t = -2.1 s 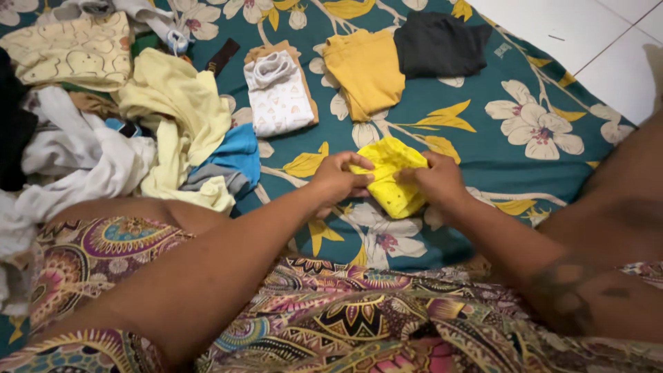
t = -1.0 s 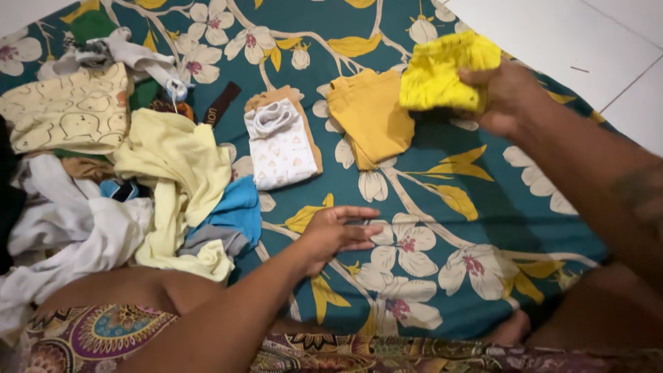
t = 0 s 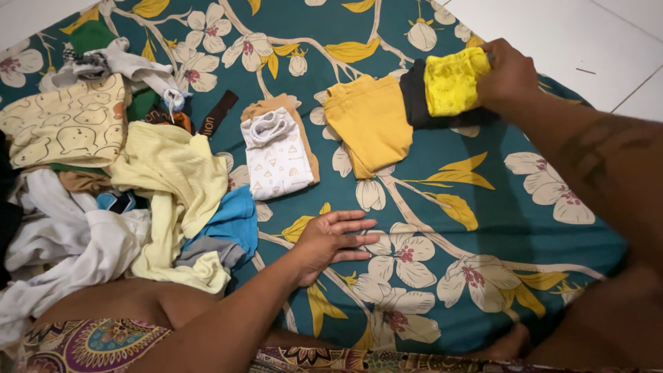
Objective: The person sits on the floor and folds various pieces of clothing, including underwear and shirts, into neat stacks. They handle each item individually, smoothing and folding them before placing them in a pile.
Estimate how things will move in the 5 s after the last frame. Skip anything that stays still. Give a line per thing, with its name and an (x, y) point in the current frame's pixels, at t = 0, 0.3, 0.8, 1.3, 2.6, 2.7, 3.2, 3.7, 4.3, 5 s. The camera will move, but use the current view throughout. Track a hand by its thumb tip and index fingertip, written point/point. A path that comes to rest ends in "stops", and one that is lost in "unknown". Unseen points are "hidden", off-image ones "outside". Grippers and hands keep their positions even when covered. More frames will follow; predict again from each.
bright yellow underwear: (455, 82) (443, 82) (468, 59) (498, 92) (486, 98) stops
dark grey folded garment: (418, 100) (416, 98) (439, 91) (443, 119) stops
pale yellow sleeveless shirt: (173, 169) (173, 169) (173, 169) (173, 169) (226, 94) (307, 156) (365, 227) (380, 233) (398, 184) (382, 223)
left hand: (359, 237)/(362, 216) (357, 236)/(361, 215) (356, 236)/(359, 216) (358, 237)/(361, 220) (195, 61)/(174, 64) (290, 108)/(262, 101) (352, 190)/(353, 176) (334, 180)/(325, 163) (325, 116)/(290, 99) (290, 232)/(295, 226)
right hand: (480, 82)/(485, 49) (448, 101)/(468, 55) (473, 106)/(470, 58) (477, 159)/(478, 96) (369, 213)/(366, 191) (373, 199)/(367, 179) (415, 174)/(422, 175) (426, 211)/(430, 182) (541, 101)/(547, 95) (422, 300)/(408, 282)

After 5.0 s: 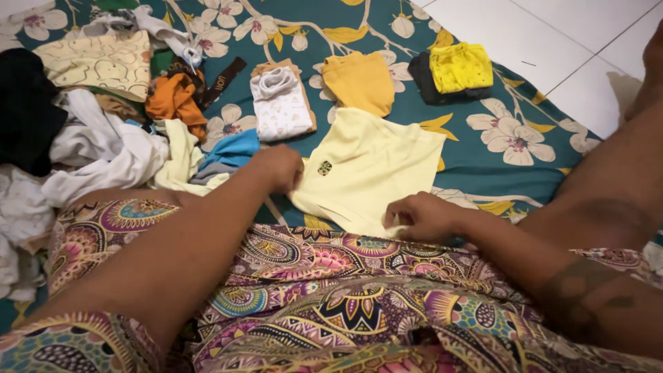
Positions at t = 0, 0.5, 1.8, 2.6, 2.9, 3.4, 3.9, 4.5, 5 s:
pale yellow sleeveless shirt: (370, 171) (353, 171) (361, 172) (329, 185) (316, 185) (328, 177) (366, 181) stops
left hand: (286, 185)/(291, 182) (265, 172)/(267, 158) (408, 257)/(401, 240) (280, 193)/(274, 187) (267, 196)/(256, 176) (294, 176)/(279, 170) (303, 161)/(291, 145) (316, 195)/(271, 157) (302, 203)/(309, 175)
right hand: (399, 241)/(388, 228) (395, 225)/(374, 216) (464, 165)/(468, 157) (373, 114)/(377, 103) (353, 135)/(335, 119) (394, 141)/(393, 127) (427, 159)/(435, 149) (423, 166)/(432, 168) (434, 163)/(447, 158)

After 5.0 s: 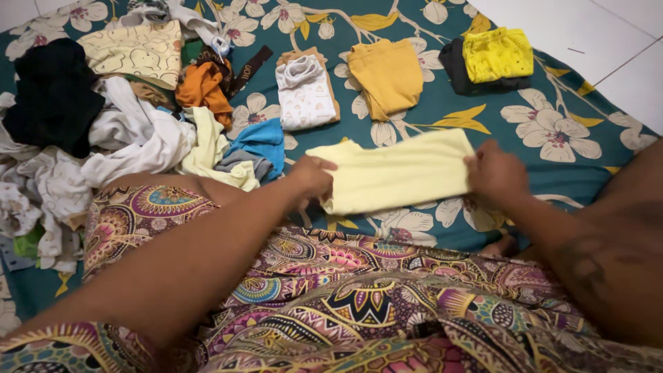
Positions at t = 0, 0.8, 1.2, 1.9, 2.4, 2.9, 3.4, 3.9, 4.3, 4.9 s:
pale yellow sleeveless shirt: (396, 173) (388, 170) (392, 168) (356, 157) (358, 159) (383, 177) (389, 182) (394, 182) (389, 178) (394, 157)
left hand: (331, 194)/(338, 166) (329, 186)/(325, 150) (333, 180)/(329, 132) (352, 170)/(350, 134) (354, 148)/(356, 135) (360, 161)/(357, 143) (366, 166)/(359, 155) (370, 148)/(359, 137) (374, 164)/(351, 167) (368, 118)/(358, 127)
right hand: (468, 156)/(483, 152) (431, 164)/(455, 134) (442, 163)/(463, 152) (366, 165)/(362, 149) (371, 182)/(370, 136) (426, 154)/(428, 134) (414, 168)/(418, 159) (423, 158)/(438, 154) (402, 176)/(396, 171) (416, 146)/(398, 141)

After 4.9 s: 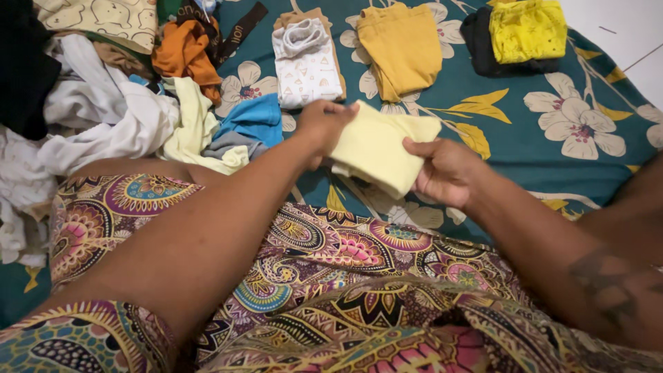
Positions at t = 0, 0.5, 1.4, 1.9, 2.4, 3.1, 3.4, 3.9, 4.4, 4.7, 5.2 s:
pale yellow sleeveless shirt: (383, 147) (379, 130) (377, 136) (373, 130) (372, 141) (388, 122) (392, 70) (399, 30) (381, 32) stops
plain white undershirt: (122, 133) (122, 133) (122, 133) (122, 133) (122, 133) (122, 133) (122, 133) (122, 133) (122, 133) (160, 113) (222, 81)
left hand: (358, 108)/(347, 117) (354, 125)/(358, 126) (359, 144)/(357, 131) (343, 133)/(336, 113) (346, 140)/(338, 127) (371, 123)/(389, 150) (368, 101)/(385, 95) (373, 71)/(373, 50) (357, 76)/(346, 52) (190, 106)/(174, 80) (239, 63)/(227, 53)
right hand: (405, 136)/(387, 131) (395, 142)/(381, 129) (408, 153)/(392, 150) (406, 151)/(385, 149) (402, 159)/(382, 158) (414, 145)/(388, 142) (426, 115)/(400, 109) (428, 68)/(409, 70) (435, 107)/(422, 110) (417, 147)/(406, 149) (366, 152)/(358, 151)

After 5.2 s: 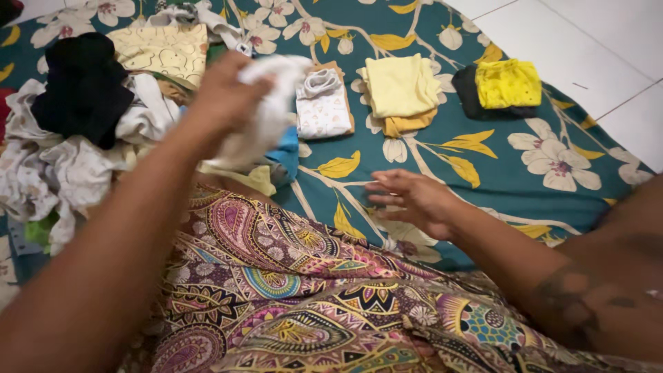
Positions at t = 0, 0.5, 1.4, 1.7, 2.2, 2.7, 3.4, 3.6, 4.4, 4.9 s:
plain white undershirt: (261, 112) (379, 160) (414, 173) (419, 172) (400, 196) (398, 219) (406, 184) (417, 177) (430, 183) (429, 189)
left hand: (270, 89)/(259, 80) (367, 123)/(368, 122) (357, 166)/(355, 156) (392, 195)/(383, 201) (358, 195)/(359, 168) (393, 208)/(394, 195) (387, 151)/(414, 156) (393, 160)/(419, 155) (390, 145)/(393, 153) (384, 198)/(389, 180)
right hand: (383, 179)/(375, 176) (388, 191)/(384, 185) (459, 165)/(472, 154) (397, 185)/(399, 191) (416, 169)/(409, 172) (400, 184)/(410, 183) (443, 176)/(424, 171) (460, 154)/(456, 153) (470, 147)/(434, 145) (476, 155)/(430, 154)

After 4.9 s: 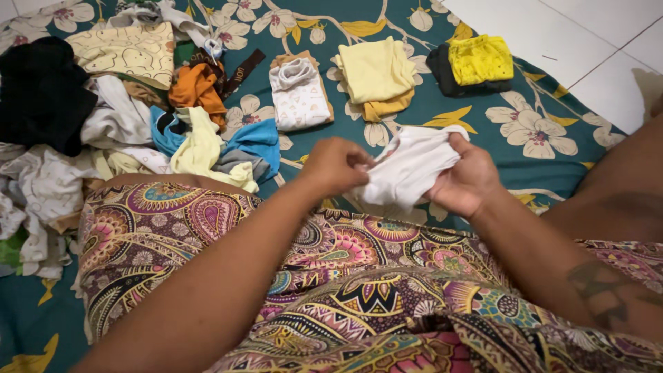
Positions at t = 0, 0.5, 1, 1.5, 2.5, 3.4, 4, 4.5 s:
plain white undershirt: (409, 168) (401, 163) (378, 185) (389, 184) (454, 68) (399, 170) (413, 158) (412, 138)
left hand: (365, 181)/(369, 162) (334, 136)/(340, 127) (349, 144)/(361, 144) (345, 136)/(353, 146) (346, 31)/(345, 35) (364, 165)/(374, 144) (391, 119)/(398, 120) (401, 99)/(386, 120)
right hand: (456, 129)/(410, 133) (440, 159)/(434, 160) (381, 180)/(373, 156) (411, 169)/(391, 160) (541, 49)/(529, 37) (443, 148)/(447, 139) (452, 134)/(461, 113) (507, 53)/(505, 60)

